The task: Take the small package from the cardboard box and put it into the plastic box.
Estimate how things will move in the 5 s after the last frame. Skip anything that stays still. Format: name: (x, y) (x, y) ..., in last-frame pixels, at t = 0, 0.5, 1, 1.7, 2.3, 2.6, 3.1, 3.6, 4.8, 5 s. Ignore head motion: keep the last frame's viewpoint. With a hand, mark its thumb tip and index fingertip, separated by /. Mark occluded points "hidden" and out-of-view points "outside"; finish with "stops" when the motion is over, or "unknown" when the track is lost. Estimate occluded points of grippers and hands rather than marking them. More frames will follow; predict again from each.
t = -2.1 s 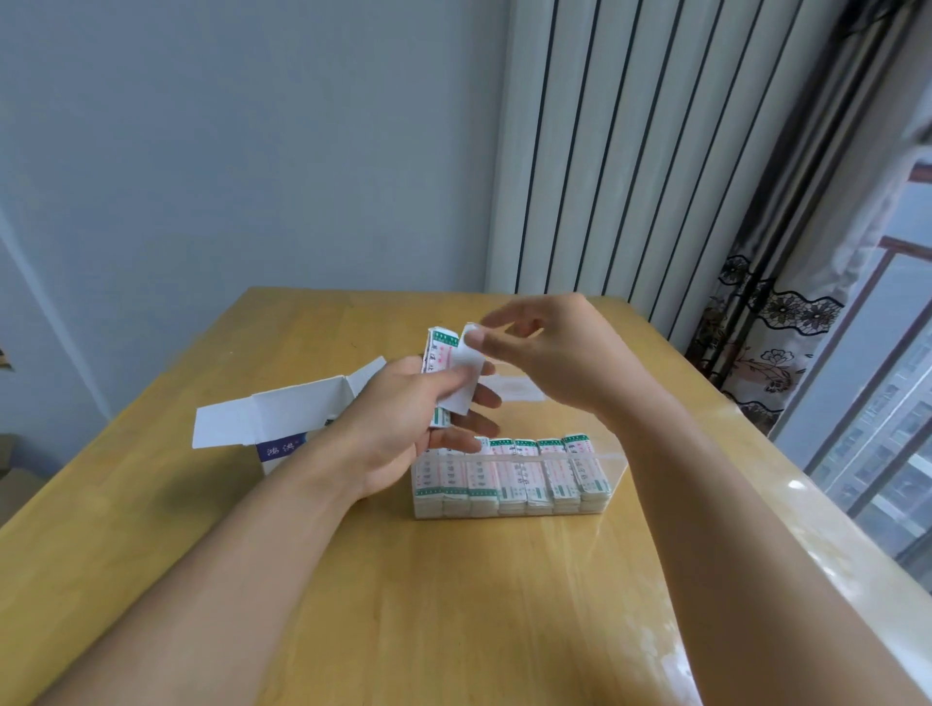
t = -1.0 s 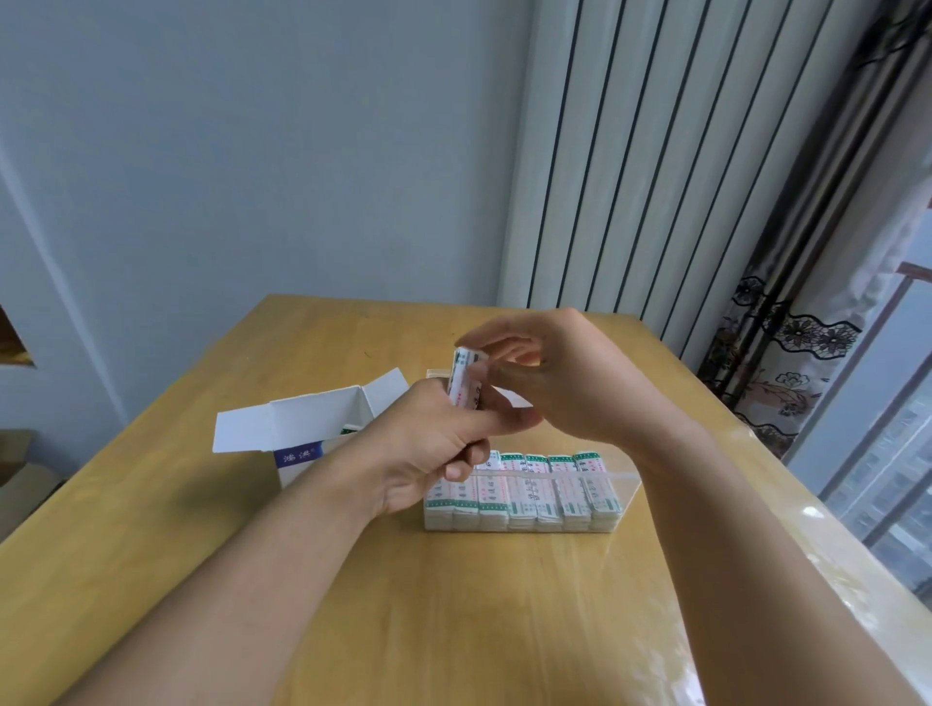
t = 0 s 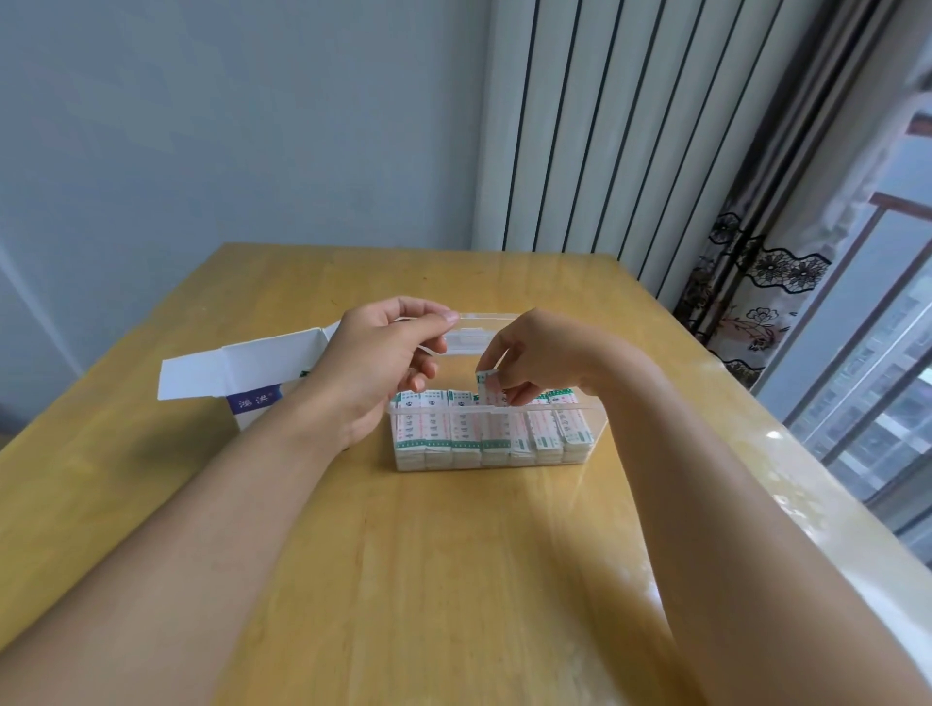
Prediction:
small stack of wrapped bandages: (494, 406) (491, 414) (466, 317) (460, 309) (519, 357) (501, 407) (497, 413) (494, 414) (458, 311) (499, 305)
left hand: (452, 320)/(451, 321) (454, 323)/(453, 324) (436, 256)/(480, 332) (447, 290)/(455, 353) (430, 276)/(464, 334) (428, 277)/(462, 337) (435, 281)/(462, 337) (437, 282)/(463, 338) (455, 298)/(468, 348) (432, 282)/(462, 334)
right hand: (500, 388)/(485, 381) (490, 383)/(472, 380) (493, 276)/(485, 272) (490, 278)/(470, 254) (542, 323)/(518, 330) (516, 370)/(489, 380) (507, 371)/(471, 372) (497, 378)/(471, 372) (478, 280)/(469, 268) (516, 280)/(504, 264)

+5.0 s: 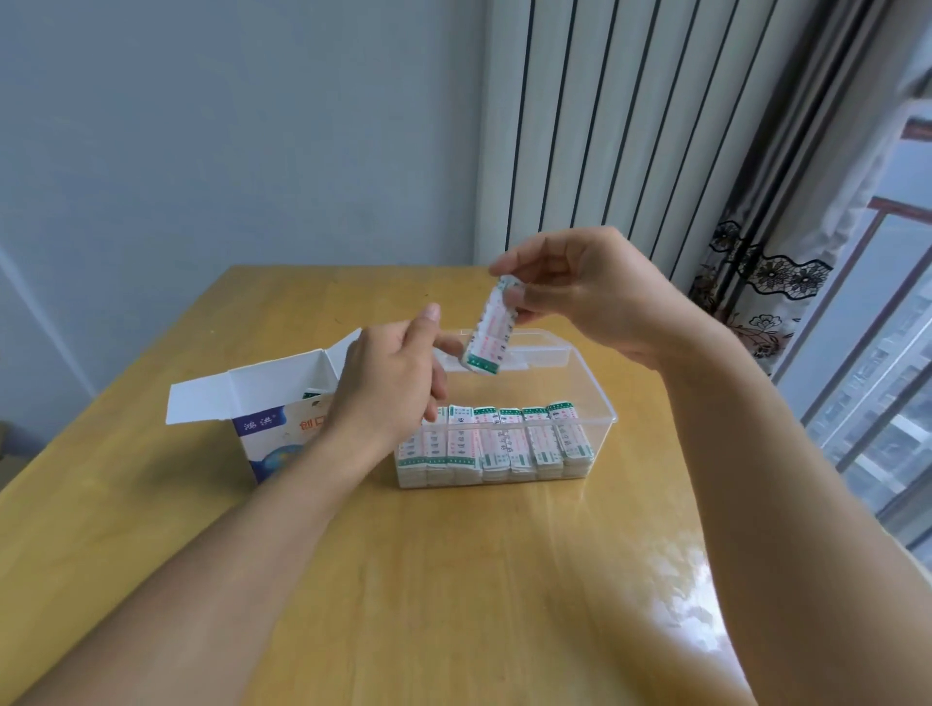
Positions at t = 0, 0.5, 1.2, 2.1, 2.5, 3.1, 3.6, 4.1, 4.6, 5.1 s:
small stack of wrapped bandages: (494, 325) (497, 423) (499, 440) stops
right hand: (511, 298)/(499, 283) (502, 401)/(478, 390) (489, 403)/(469, 396) (463, 407)/(449, 397) (464, 402)/(451, 393) (470, 403)/(455, 395) (466, 398)/(457, 389) (478, 399)/(464, 386) (542, 391)/(478, 389) (515, 427)/(476, 398)

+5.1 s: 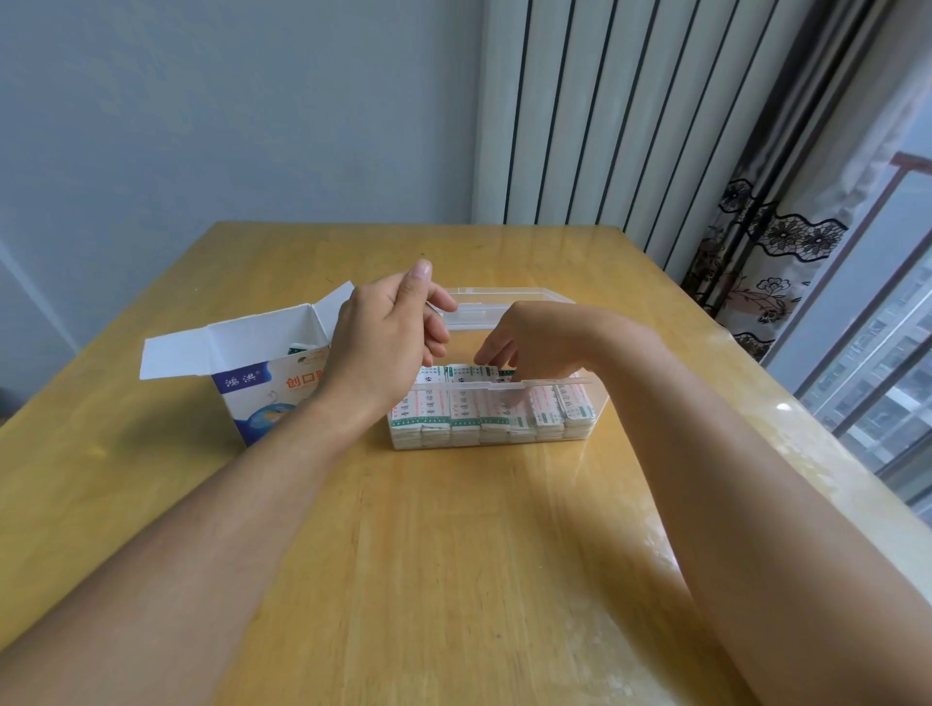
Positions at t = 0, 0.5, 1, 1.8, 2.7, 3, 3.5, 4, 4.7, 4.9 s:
small stack of wrapped bandages: hidden hidden hidden hidden (353, 249) (410, 253) (480, 301) (483, 308) (483, 284) (506, 253)
left hand: (416, 258)/(448, 309) (413, 242)/(446, 291) (301, 425)/(251, 318) (296, 413)/(247, 310) (364, 205)/(376, 201) (418, 189)/(461, 255) (544, 313)/(533, 314) (545, 330)/(539, 321) (533, 302)/(518, 296) (541, 313)/(503, 265)
right hand: (513, 388)/(473, 359) (542, 314)/(481, 311) (384, 268)/(365, 256) (324, 401)/(300, 409) (378, 284)/(356, 268) (476, 262)/(500, 252) (508, 261)/(456, 235) (499, 261)/(444, 253) (493, 269)/(481, 251) (524, 232)/(518, 219)

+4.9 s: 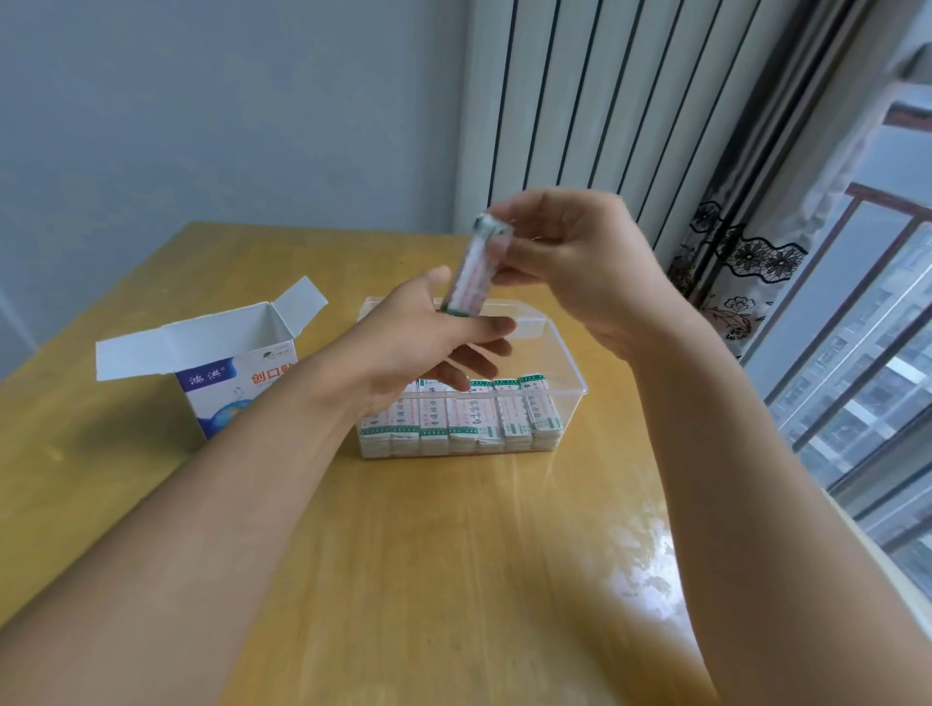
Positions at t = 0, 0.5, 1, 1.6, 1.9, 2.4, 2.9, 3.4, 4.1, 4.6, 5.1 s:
small stack of wrapped bandages: (478, 266) (488, 369) (490, 390) (487, 407) (489, 413) stops
left hand: (511, 326)/(476, 277) (454, 307)/(448, 279) (454, 310)/(448, 293) (458, 314)/(452, 297) (458, 314)/(452, 297) (446, 351)/(470, 368) (448, 356)/(470, 371) (448, 354)/(472, 355) (439, 357)/(411, 392) (446, 357)/(464, 380) (446, 358)/(468, 373)
right hand: (495, 247)/(489, 235) (497, 340)/(480, 336) (492, 366)/(481, 361) (484, 382)/(470, 369) (489, 383)/(472, 364) (499, 390)/(491, 375) (497, 378)/(494, 370) (484, 375)/(487, 371) (488, 377)/(487, 373) stops

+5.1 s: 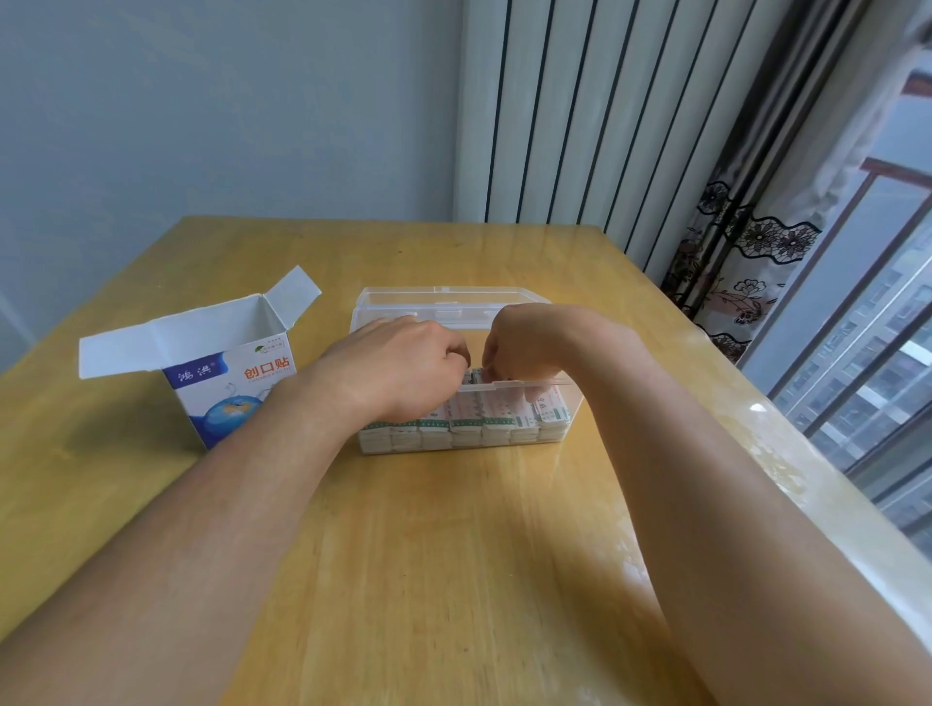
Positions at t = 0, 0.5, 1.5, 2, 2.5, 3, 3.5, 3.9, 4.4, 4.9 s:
white and blue cardboard bandage box: (229, 371) (229, 371) (214, 329) (253, 349) (242, 374) (222, 376) (227, 354) stops
loose bunch of wrapped bandages: hidden hidden hidden hidden (235, 343) (255, 236) (440, 234) (409, 284) (374, 288) (394, 315)
left hand: (447, 348)/(470, 364) (424, 296)/(447, 260) (240, 376)/(115, 208) (268, 406)/(148, 233) (264, 396)/(115, 229) (233, 371)/(88, 236) (451, 264)/(334, 175) (405, 240)/(451, 260) (377, 249)/(410, 263) (402, 217)/(451, 280)
right hand: (486, 370)/(493, 369) (506, 308)/(494, 303) (223, 344)/(186, 366) (267, 365)/(276, 381) (281, 330)/(271, 348) (262, 217)/(252, 220) (445, 233)/(439, 226) (417, 261)/(422, 253) (463, 194)/(460, 194) (396, 263)/(397, 223)

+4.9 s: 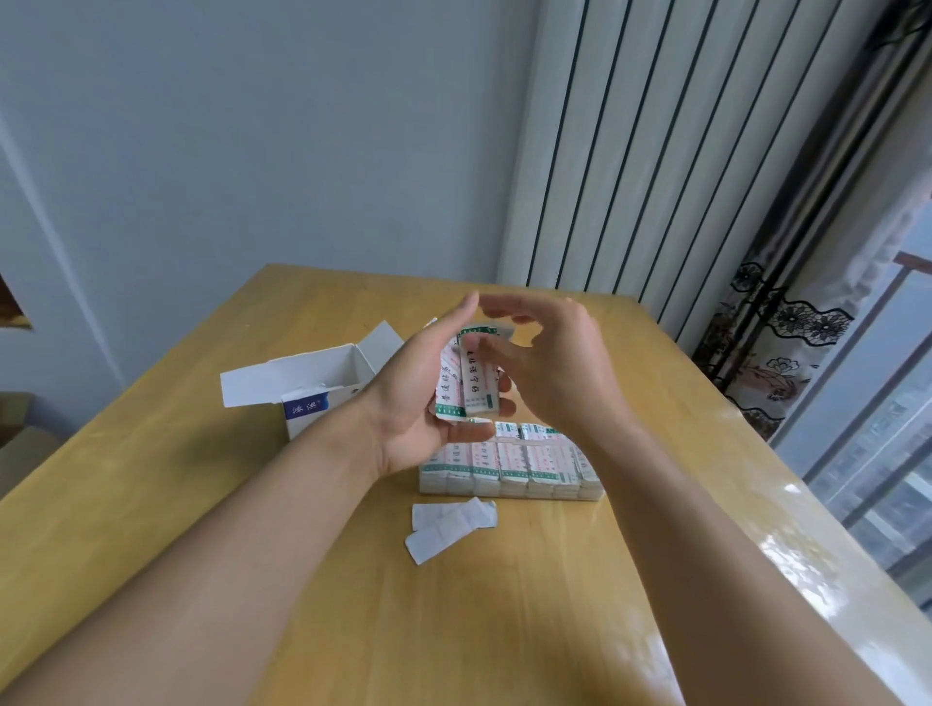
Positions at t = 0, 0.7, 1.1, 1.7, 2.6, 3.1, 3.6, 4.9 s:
loose bunch of wrapped bandages: (467, 374) (476, 375) (489, 390) (476, 393) (426, 346) (434, 367) (412, 345) (445, 384)
single wrapped bandage: (444, 533) (444, 533) (444, 533) (444, 533) (443, 542) (475, 410) (420, 351) hidden
single wrapped bandage: (449, 514) (449, 514) (449, 514) (449, 514) (449, 514) (449, 514) (449, 514) (466, 398)
left hand: (486, 298)/(519, 349) (527, 393)/(520, 389) (535, 372)/(523, 410) (519, 380)/(513, 389) (476, 335)/(456, 348) (473, 324)/(462, 370) (441, 305)/(449, 327) (488, 331)/(484, 391)
right hand: (472, 331)/(475, 298) (493, 323)/(485, 335) (499, 330)/(481, 319) (486, 349)/(476, 340) (474, 544)/(467, 526) (489, 401)/(482, 397) (482, 458)/(469, 449) (511, 377)/(519, 385)

